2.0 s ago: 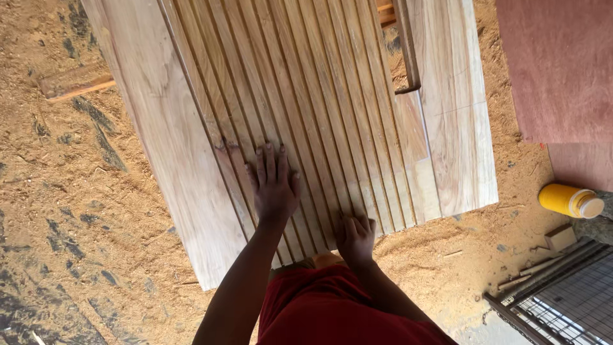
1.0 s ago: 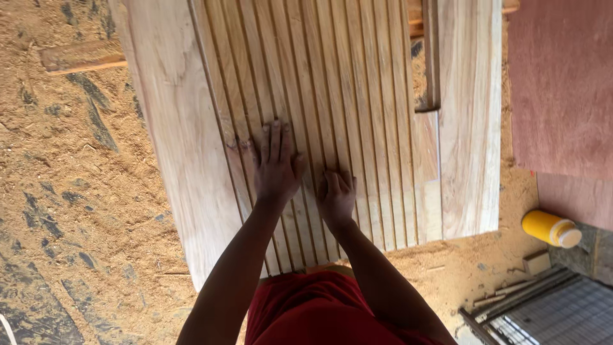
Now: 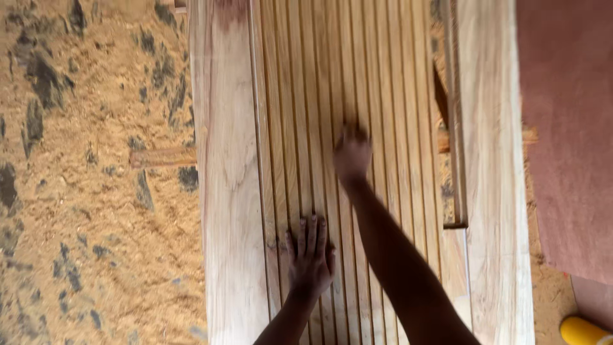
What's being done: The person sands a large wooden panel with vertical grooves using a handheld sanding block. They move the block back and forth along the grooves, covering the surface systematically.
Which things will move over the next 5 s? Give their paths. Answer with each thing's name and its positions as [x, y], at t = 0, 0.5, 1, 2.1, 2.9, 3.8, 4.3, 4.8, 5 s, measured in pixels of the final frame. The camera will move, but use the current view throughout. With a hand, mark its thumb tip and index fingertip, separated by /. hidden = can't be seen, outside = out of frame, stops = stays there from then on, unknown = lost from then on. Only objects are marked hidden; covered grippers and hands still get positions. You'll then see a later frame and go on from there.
small dark sanding block: [345, 130] [347, 120] [347, 125] [353, 154] [346, 84] [365, 243] [357, 218] [346, 117] [352, 200]
right hand: [344, 139]/[346, 128] [346, 132]/[348, 125] [349, 140]/[351, 133] [353, 149]/[352, 147] [346, 103]/[348, 93] [360, 230]/[362, 220] [356, 219]/[357, 216] [346, 142]/[348, 137] [351, 199]/[350, 194]

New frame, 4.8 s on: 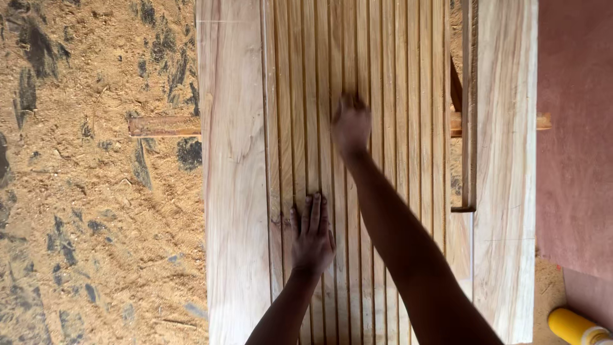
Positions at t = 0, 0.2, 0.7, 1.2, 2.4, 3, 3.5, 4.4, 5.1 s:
small dark sanding block: [343, 101] [345, 183] [346, 193] [347, 158] [349, 248] [348, 165] [346, 117] [354, 251] hidden
left hand: [327, 232]/[323, 204] [327, 232]/[324, 203] [329, 231]/[323, 204] [329, 229]/[324, 201] [325, 241]/[326, 215] [325, 235]/[325, 209] [324, 228]/[322, 200] [332, 240]/[327, 215] [345, 285]/[336, 275]
right hand: [342, 125]/[344, 121] [344, 182]/[343, 178] [345, 184]/[346, 175] [350, 153]/[348, 144] [345, 243]/[347, 239] [346, 170]/[348, 161] [350, 120]/[347, 113] [356, 237]/[354, 231] [400, 256]/[412, 239]

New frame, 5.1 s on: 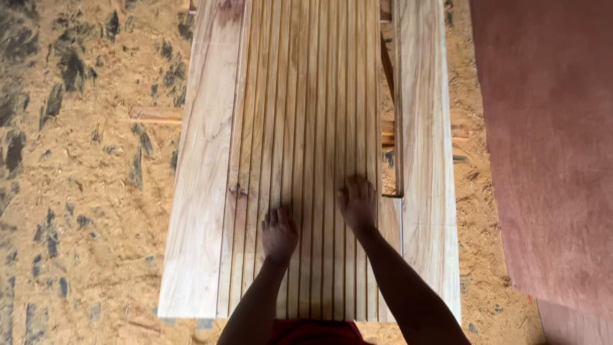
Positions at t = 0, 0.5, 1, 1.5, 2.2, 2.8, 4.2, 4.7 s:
left hand: [290, 217]/[283, 209] [294, 184]/[292, 182] [295, 169]/[294, 166] [296, 159]/[294, 152] [305, 91]/[303, 93] [291, 73]/[288, 80] [286, 93]/[285, 91] [284, 105]/[283, 100]
right hand: [339, 193]/[350, 178] [340, 185]/[350, 168] [341, 182]/[352, 165] [342, 179]/[352, 162] [342, 177]/[352, 160] stops

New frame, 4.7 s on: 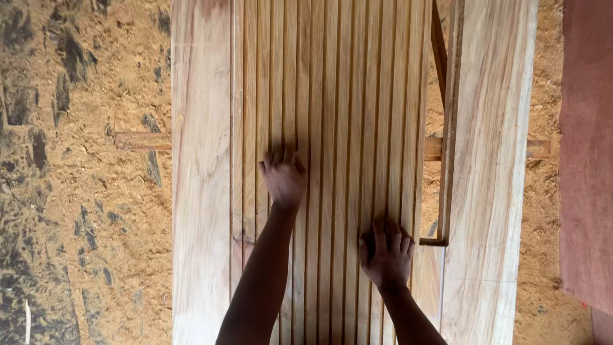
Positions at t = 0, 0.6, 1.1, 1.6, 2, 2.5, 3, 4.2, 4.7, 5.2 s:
small dark sanding block: hidden hidden hidden hidden hidden hidden hidden hidden [284, 202] [282, 188]
left hand: [292, 141]/[291, 131] [291, 214]/[292, 210] [297, 243]/[297, 236] [293, 212]/[293, 206] [297, 77]/[292, 91] [293, 225]/[291, 214] [290, 290]/[291, 283] [290, 187]/[285, 176] [212, 193]/[184, 173] [208, 181]/[180, 159]
right hand: [363, 234]/[377, 213] [363, 234]/[376, 215] [362, 233]/[374, 215] [362, 230]/[375, 210] [364, 229]/[378, 210] [361, 234]/[375, 217] [359, 241]/[372, 227] [357, 239]/[372, 225] [352, 236]/[366, 223] [272, 194]/[281, 184]

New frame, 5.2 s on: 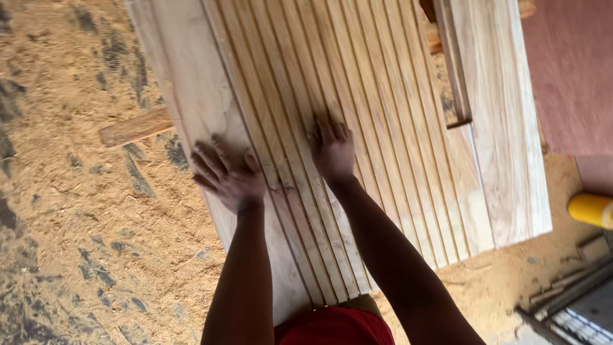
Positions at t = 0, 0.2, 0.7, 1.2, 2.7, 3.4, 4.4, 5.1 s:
small dark sanding block: [319, 130] [319, 137] [328, 160] [330, 174] [348, 267] [326, 209] [329, 220] [345, 254]
right hand: [314, 137]/[320, 122] [322, 144]/[321, 140] [327, 150]/[323, 140] [327, 165]/[325, 159] [343, 252]/[346, 249] [326, 208]/[326, 203] [328, 218]/[328, 209] [347, 251]/[347, 248]

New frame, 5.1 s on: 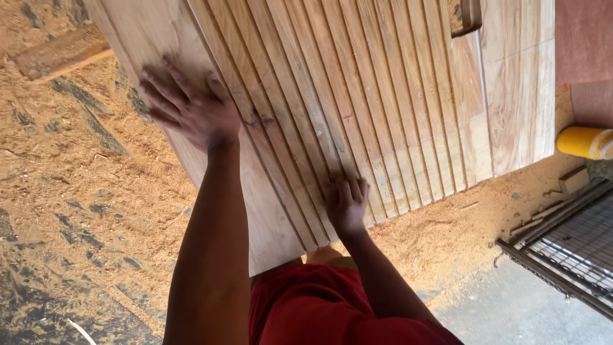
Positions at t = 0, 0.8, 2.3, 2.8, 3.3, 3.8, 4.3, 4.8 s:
small dark sanding block: [335, 187] [347, 218] [318, 158] [288, 91] outside outside outside outside
left hand: [208, 64]/[159, 52] [209, 64]/[160, 51] [198, 52]/[147, 37] [189, 41]/[136, 21] outside outside outside outside
right hand: [336, 183]/[337, 180] [341, 206]/[341, 202] [313, 148]/[312, 146] [280, 77]/[280, 74] outside outside outside outside

